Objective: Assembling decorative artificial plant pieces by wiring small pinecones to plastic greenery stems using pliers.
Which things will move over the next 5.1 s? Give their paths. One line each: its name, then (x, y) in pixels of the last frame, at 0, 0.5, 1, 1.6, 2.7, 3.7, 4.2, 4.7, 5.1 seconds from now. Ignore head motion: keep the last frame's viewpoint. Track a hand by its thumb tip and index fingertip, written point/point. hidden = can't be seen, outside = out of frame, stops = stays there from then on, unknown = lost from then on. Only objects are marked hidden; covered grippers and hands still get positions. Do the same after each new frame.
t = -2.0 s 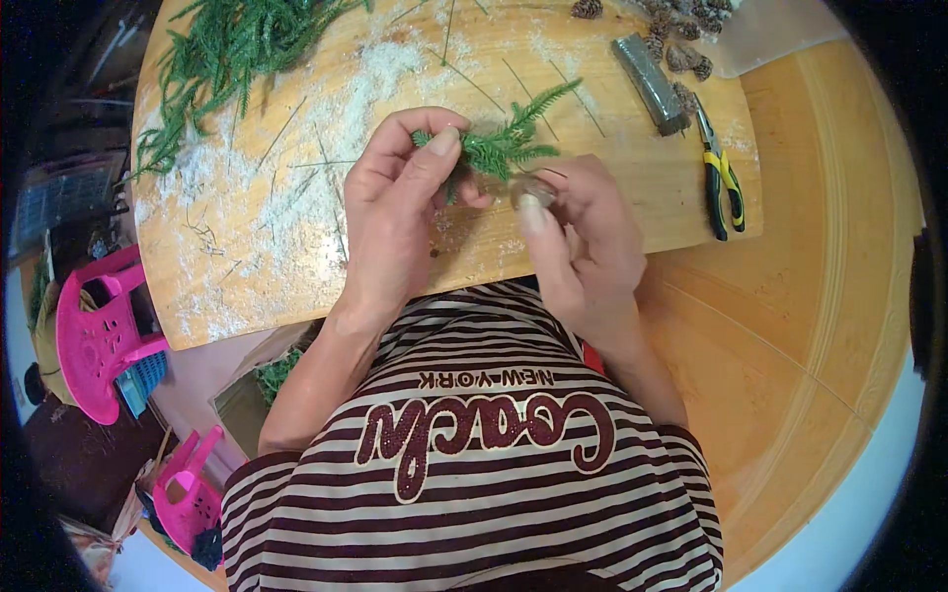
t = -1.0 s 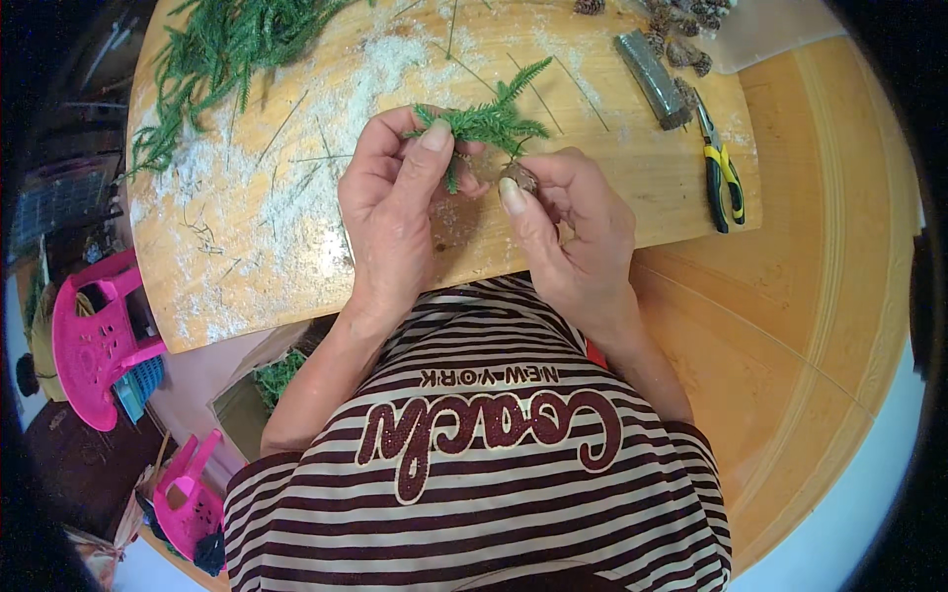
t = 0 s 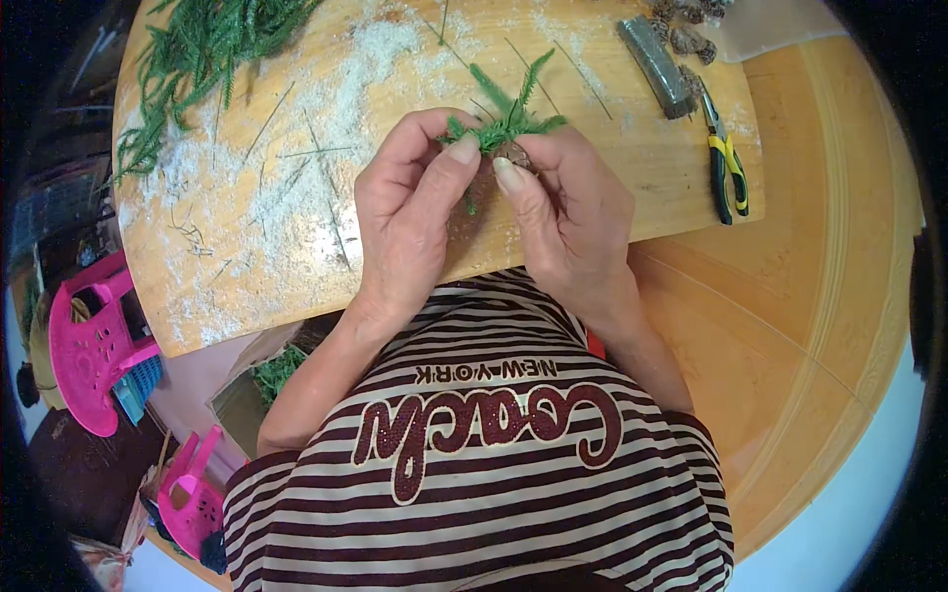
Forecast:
green plastic pine sprig: (495, 130) (493, 135) (487, 131) (469, 129) (460, 183) (454, 175) (472, 157) (463, 192) (474, 197)
small wired pinecone: (510, 157) (506, 164) (500, 175) (490, 211) (477, 247) (465, 233) (461, 238) (456, 243) (458, 250)
left hand: (466, 138)/(476, 122) (460, 151)/(478, 126) (484, 161)/(483, 137) (478, 179)/(473, 164) (488, 206)/(500, 181) (481, 204)/(486, 168) (476, 192)/(464, 148) (471, 215)/(484, 159) (477, 221)/(496, 177)
right hand: (513, 169)/(515, 145) (512, 169)/(511, 150) (501, 187)/(505, 161) (524, 154)/(514, 141) (508, 200)/(501, 186) (508, 202)/(515, 182) (532, 198)/(534, 176) (556, 216)/(487, 191) (553, 224)/(538, 210)

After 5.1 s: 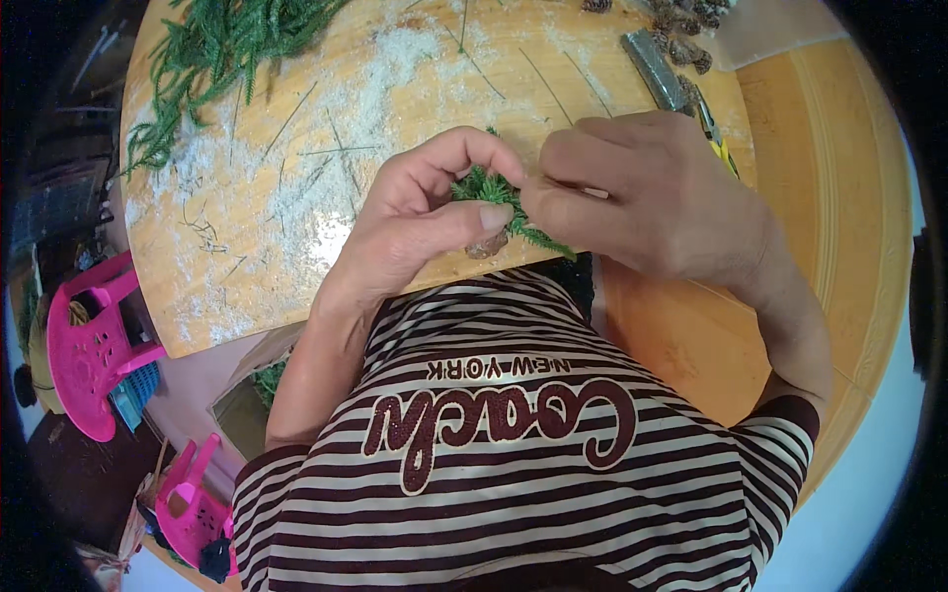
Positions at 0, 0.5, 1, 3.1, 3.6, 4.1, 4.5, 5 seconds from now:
green plastic pine sprig: (499, 194) (508, 159) (516, 170) (478, 132) (493, 146) (496, 155) (481, 148) (490, 138)
small wired pinecone: (484, 243) (488, 229) (491, 214) (474, 181) (485, 197) (486, 205) (470, 193) (481, 180)
left hand: (503, 216)/(519, 177) (509, 175)/(515, 149) (497, 163)/(506, 146) (456, 135)/(466, 117) (480, 153)/(493, 142) (478, 159)/(491, 144) (452, 145)/(460, 123) (463, 135)/(471, 112)
right hand: (571, 219)/(560, 205) (552, 188)/(577, 198) (571, 171)/(565, 135) unknown

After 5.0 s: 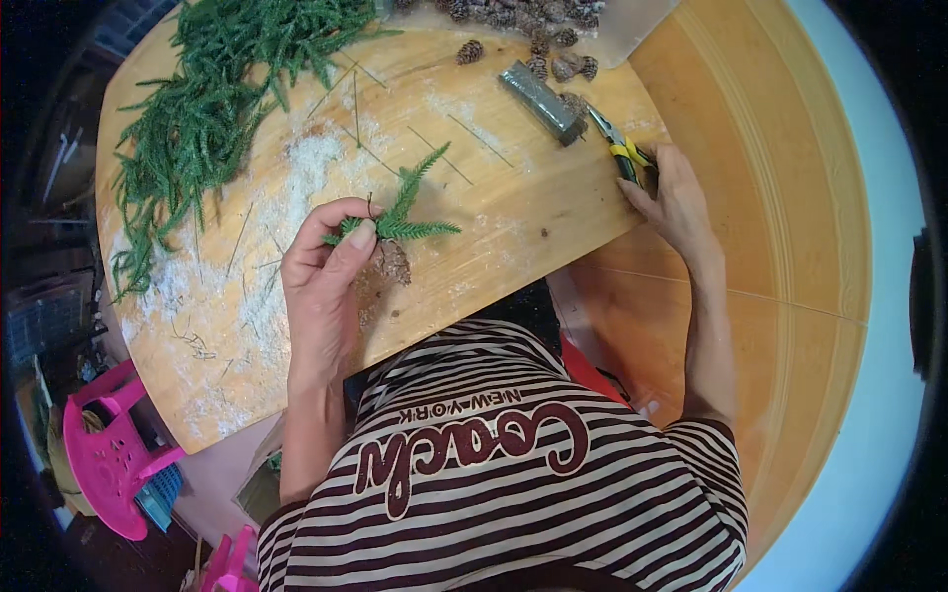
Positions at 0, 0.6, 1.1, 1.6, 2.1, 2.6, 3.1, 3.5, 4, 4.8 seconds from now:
green plastic pine sprig: (388, 223) (382, 223) (369, 232) (372, 238) (378, 241) (380, 241) (373, 239) (367, 236) (372, 237) (384, 242)
small wired pinecone: (390, 262) (385, 261) (369, 275) (370, 280) (371, 288) (370, 288) (365, 281) (371, 274) (369, 285) (378, 291)
yellow and black needle-nose pliers: (624, 152) (657, 159) (494, 237) (477, 241) (481, 240) (484, 239) (473, 239) (464, 246) (468, 236) (481, 240)
left hand: (365, 229)/(368, 206) (363, 222)/(367, 201) (346, 235)/(353, 222) (353, 244)/(355, 222) (355, 239)/(364, 225) (354, 239)/(363, 223) (347, 233)/(355, 220) (344, 232)/(350, 214) (351, 236)/(356, 223) (363, 237)/(366, 221)
right hand: (632, 179)/(646, 150) (670, 189)/(670, 172) (528, 295)/(520, 261) (515, 294)/(506, 267) (520, 287)/(504, 261) (527, 288)/(509, 261) (517, 278)/(498, 254) (515, 284)/(496, 259) (515, 272)/(493, 255) (534, 280)/(503, 251)

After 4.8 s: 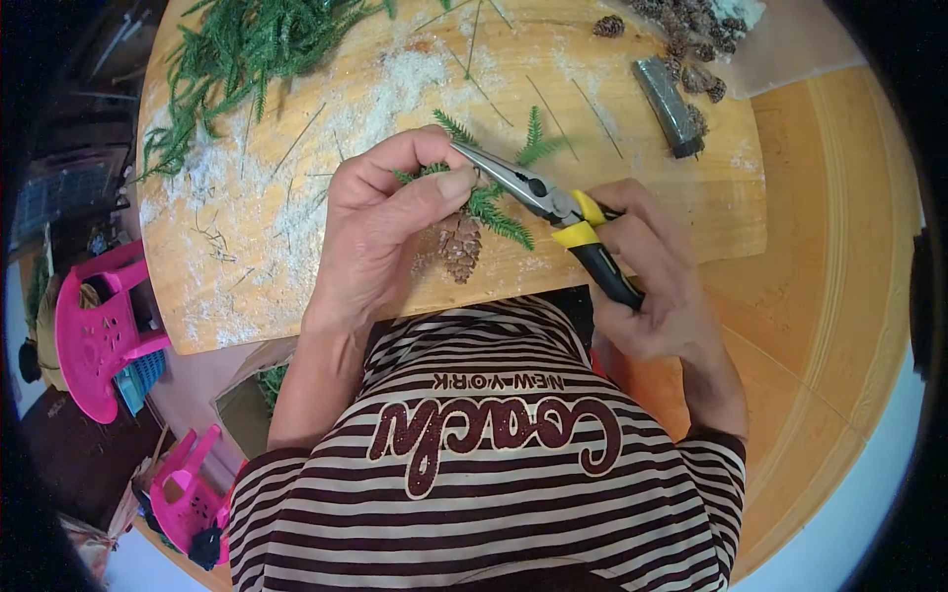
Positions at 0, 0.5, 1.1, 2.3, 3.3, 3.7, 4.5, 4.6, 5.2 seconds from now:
green plastic pine sprig: (483, 192) (482, 201) (491, 199) (504, 209) (513, 219) (519, 223) (528, 229) (533, 228) (534, 221)
small wired pinecone: (459, 246) (462, 251) (469, 254) (473, 249) (486, 246) (489, 244) (497, 250) (502, 250) (515, 256)
yellow and black needle-nose pliers: (575, 223) (572, 224) (584, 228) (623, 268) (614, 257) (624, 255) (628, 258) (629, 258) (622, 250)
left hand: (460, 180)/(468, 161) (458, 183)/(470, 166) (469, 187)/(477, 169) (466, 214)/(489, 185) (485, 210)/(508, 197) (494, 204)/(517, 191) (503, 214)/(528, 205) (507, 215)/(534, 210) (508, 204)/(530, 196)
right hand: (616, 284)/(599, 244) (613, 281)/(601, 248) (625, 283)/(621, 258) (641, 353)/(629, 307) (643, 321)/(636, 284) (651, 319)/(641, 281) (659, 325)/(639, 276) (655, 316)/(639, 279) (642, 292)/(639, 275)

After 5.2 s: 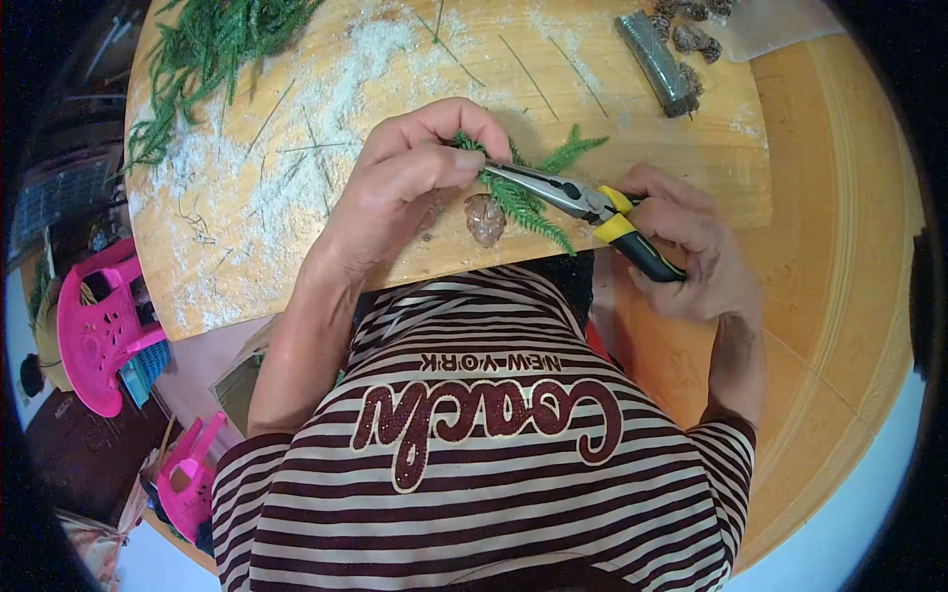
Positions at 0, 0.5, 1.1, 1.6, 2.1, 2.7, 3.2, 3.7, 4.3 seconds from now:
green plastic pine sprig: (504, 181) (484, 135) (435, 89) (421, 87) (420, 84) (423, 87) (420, 91) (417, 77) (416, 76)
small wired pinecone: (484, 219) (470, 170) (431, 137) (428, 138) (436, 146) (431, 128) (444, 150) (440, 131) (431, 120)
yellow and black needle-nose pliers: (610, 215) (612, 188) (583, 183) (558, 173) (546, 176) (563, 176) (543, 184) (613, 188) (719, 151)
left hand: (472, 162)/(501, 154) (451, 135)/(471, 119) (399, 105)/(398, 75) (411, 112)/(400, 80) (419, 122)/(404, 89) (417, 125)/(397, 92) (419, 124)/(402, 94) (418, 116)/(402, 83) (377, 85)/(374, 44)
right hand: (634, 261)/(630, 241) (631, 269)/(621, 222) (599, 288)/(592, 224) (575, 279)/(563, 210) (568, 267)/(559, 219) (575, 274)/(570, 210) (554, 274)/(549, 218) (595, 269)/(603, 226) (710, 186)/(726, 181)

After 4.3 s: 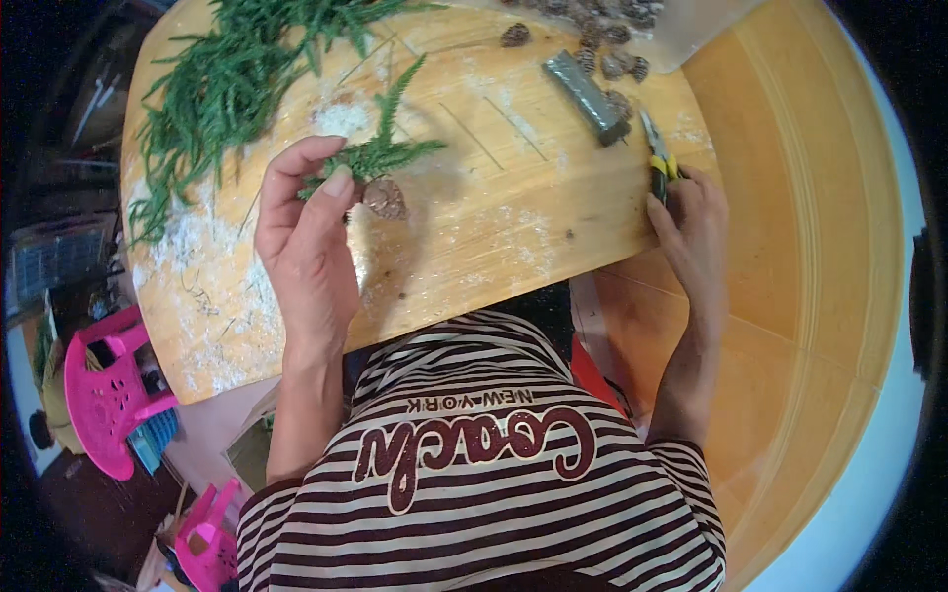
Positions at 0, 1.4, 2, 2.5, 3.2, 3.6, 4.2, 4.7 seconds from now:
green plastic pine sprig: (370, 157) (193, 261) stops
left hand: (336, 176)/(329, 139) (159, 317)/(141, 302) (459, 271)/(453, 216) (420, 222)/(414, 189) (420, 231)/(421, 217) (411, 244)/(412, 224) (419, 250)/(422, 233) (437, 244)/(440, 227)
right hand: (658, 198)/(673, 190) (444, 209)/(438, 187) (398, 317)/(381, 287) (461, 226)/(468, 212) (466, 226)/(482, 219) (447, 233)/(460, 223) (450, 247)/(456, 234) (509, 204)/(510, 188)

